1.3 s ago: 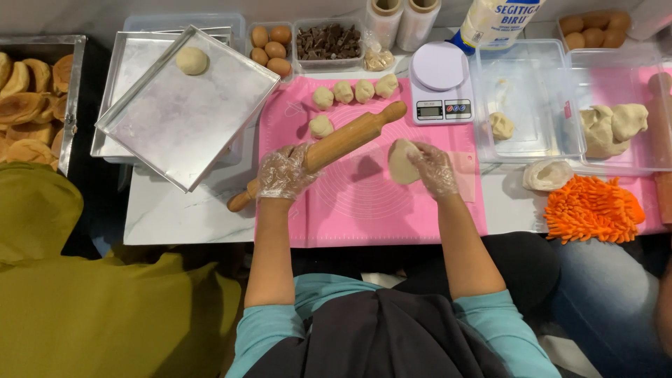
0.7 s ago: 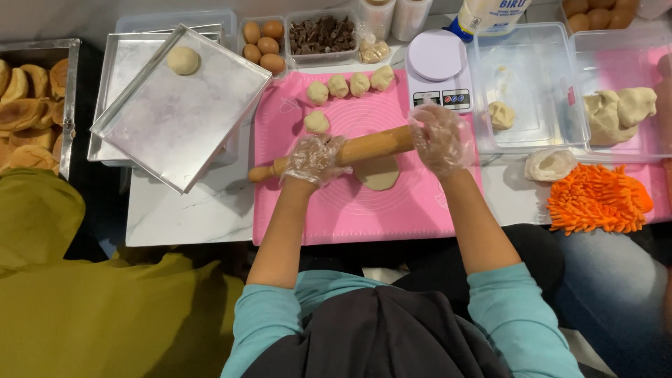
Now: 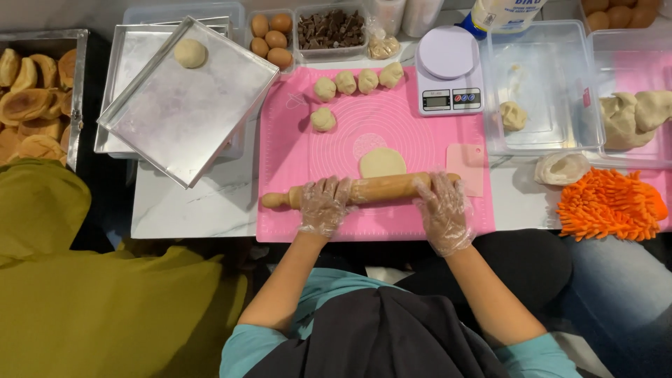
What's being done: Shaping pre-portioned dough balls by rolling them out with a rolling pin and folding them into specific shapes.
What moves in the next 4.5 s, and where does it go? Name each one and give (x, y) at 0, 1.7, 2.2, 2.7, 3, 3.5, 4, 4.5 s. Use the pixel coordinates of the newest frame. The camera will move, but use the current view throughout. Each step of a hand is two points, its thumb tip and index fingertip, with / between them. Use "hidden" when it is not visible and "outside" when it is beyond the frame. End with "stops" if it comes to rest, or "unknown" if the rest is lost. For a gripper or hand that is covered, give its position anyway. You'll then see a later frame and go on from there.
wooden rolling pin: (361, 191) (351, 157) (359, 173) (360, 189) (336, 153) (334, 160) (329, 155) (359, 157)
left hand: (350, 211)/(347, 178) (342, 188)/(337, 156) (358, 191)/(349, 159) (342, 192)/(345, 176) (333, 182)/(335, 164) (331, 187)/(330, 164) (329, 192)/(327, 164) (351, 177)/(346, 145)
right hand: (416, 200)/(419, 182) (411, 136)/(415, 117) (404, 162)/(406, 142) (426, 189)/(436, 170) (390, 176)/(397, 151) (377, 163)/(383, 162) (365, 190)/(366, 162) (407, 128)/(413, 114)

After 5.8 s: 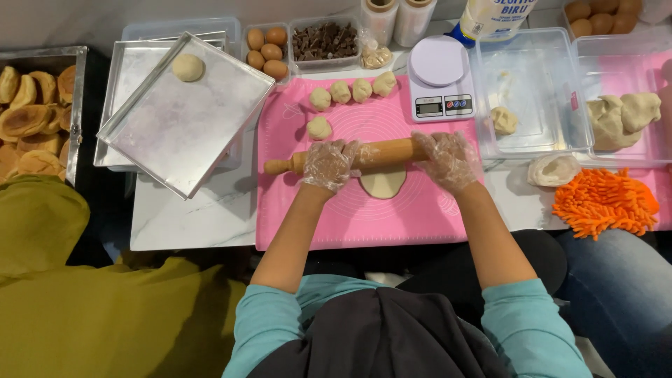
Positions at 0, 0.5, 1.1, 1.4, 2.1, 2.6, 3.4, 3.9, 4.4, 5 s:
wooden rolling pin: (362, 155) (367, 176) (350, 162) (326, 158) (328, 162) stops
flattened dough disc: (382, 175) (382, 175) (382, 175) (381, 175) (381, 177) (382, 176) (384, 178) (437, 152) (384, 173) (385, 175)
left hand: (349, 168)/(355, 146) (366, 197)/(361, 166) (349, 202)/(342, 169) (335, 200)/(327, 169) (333, 195)/(320, 168) (332, 190)/(316, 166) (329, 183)/(311, 165) (332, 184)/(316, 161) (336, 188)/(322, 164) (340, 196)/(328, 171)
right hand: (415, 166)/(416, 136) (418, 175)/(425, 154) (436, 172)/(447, 152) (396, 178)/(400, 156) (394, 161)/(396, 158) (389, 167)/(394, 157) (393, 165)/(396, 159) (429, 174)/(420, 155) (389, 179)/(398, 152) (363, 187)/(375, 152)

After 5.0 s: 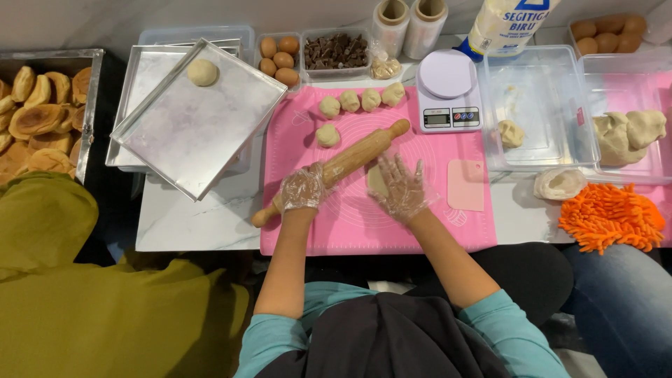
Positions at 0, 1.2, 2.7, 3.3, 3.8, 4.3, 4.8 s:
wooden rolling pin: (333, 171) (367, 173) (369, 194) (333, 171) (331, 167) stops
left hand: (346, 201)/(333, 175) (355, 193)/(350, 166) (365, 213)/(356, 187) (340, 182)/(322, 169) (339, 180)/(320, 168) stops
right hand: (368, 192)/(380, 159) (405, 192)/(415, 169) (410, 202)/(419, 175) (371, 188)/(378, 159) (359, 188)/(372, 157) (358, 189)/(367, 161) (384, 169)/(392, 148)

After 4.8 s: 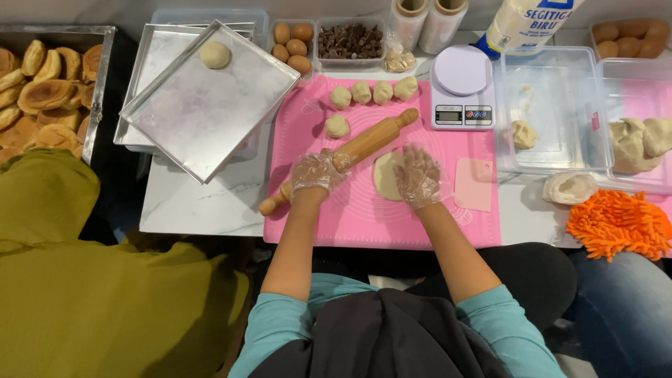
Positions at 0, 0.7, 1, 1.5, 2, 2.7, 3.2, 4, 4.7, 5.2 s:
wooden rolling pin: (340, 161) (341, 161) (341, 161) (340, 162) (342, 162) (341, 162) (370, 156) (374, 185) (345, 163) (345, 164)
flattened dough disc: (396, 175) (395, 177) (394, 177) (446, 151) (397, 177) stops
left hand: (346, 172)/(328, 161) (347, 172)/(329, 162) (349, 172)/(329, 161) (349, 172)/(329, 162) (349, 170)/(329, 160) (347, 173)/(329, 160) (364, 176)/(356, 153) (361, 203)/(360, 174) (348, 181)/(331, 161) (349, 183)/(331, 162)
right hand: (395, 166)/(404, 145) (394, 165)/(397, 160) (395, 172)/(403, 152) (433, 162)/(430, 151) (389, 197)/(406, 163) (377, 193)/(383, 162) (433, 142)/(436, 127) (421, 204)/(428, 181) (387, 220)/(394, 180) (382, 196)/(390, 160)

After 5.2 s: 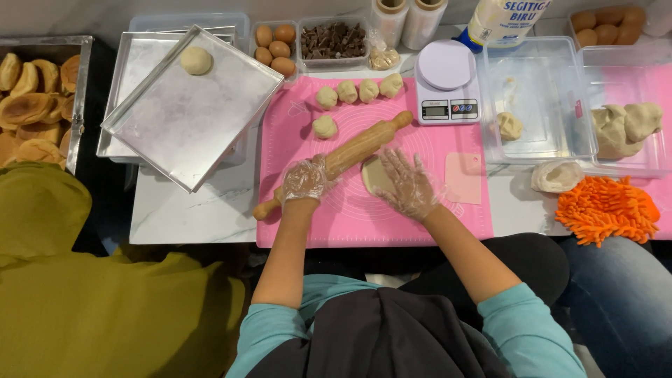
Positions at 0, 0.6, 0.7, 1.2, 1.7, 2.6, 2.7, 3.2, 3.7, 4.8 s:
wooden rolling pin: (334, 164) (333, 165) (334, 165) (355, 159) (374, 167) (330, 166) (331, 165) (330, 165) (331, 164) (344, 164)
flattened dough disc: (384, 175) (384, 175) (384, 175) (384, 175) (384, 175) (384, 177) (384, 177) (384, 181) (380, 192) (385, 177)
left hand: (339, 183)/(320, 162) (336, 180)/(320, 162) (336, 182)/(320, 162) (350, 180)/(341, 154) (359, 197)/(353, 162) (335, 181)/(312, 167) (334, 180)/(313, 166) (332, 182)/(315, 167) (335, 179)/(315, 167) (340, 181)/(326, 162)
right hand: (372, 194)/(379, 158) (365, 188)/(372, 157) (365, 189)/(372, 157) (419, 144)/(423, 126) (408, 172)/(414, 157) (386, 173)/(393, 155) (389, 170)/(400, 152) (386, 168)/(388, 162) (383, 180)/(377, 172) (431, 147)/(441, 126)

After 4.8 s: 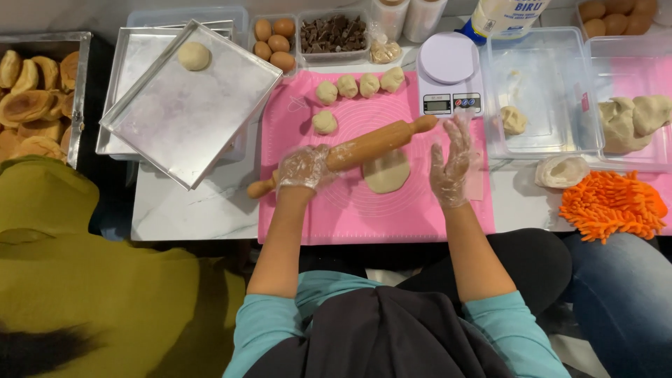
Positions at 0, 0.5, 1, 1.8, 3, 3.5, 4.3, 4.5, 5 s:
wooden rolling pin: (343, 156) (369, 161) (369, 190) (358, 184) (357, 188) (319, 157) (324, 161) stops
flattened dough disc: (385, 170) (385, 170) (385, 170) (385, 170) (385, 170) (381, 169) (383, 172) (401, 168) (385, 167)
left hand: (339, 175)/(324, 155) (355, 186)/(347, 155) (352, 202)/(347, 173) (347, 210)/(335, 183) (353, 208)/(340, 183) (327, 171)/(306, 163) stops
right hand: (432, 139)/(442, 117) (412, 161)/(417, 143) (411, 204)/(420, 172) (403, 169)/(406, 148) (414, 198)/(419, 167) (387, 169)/(394, 150) (391, 166)/(395, 151) (407, 159)/(409, 146) (380, 181)/(384, 153)

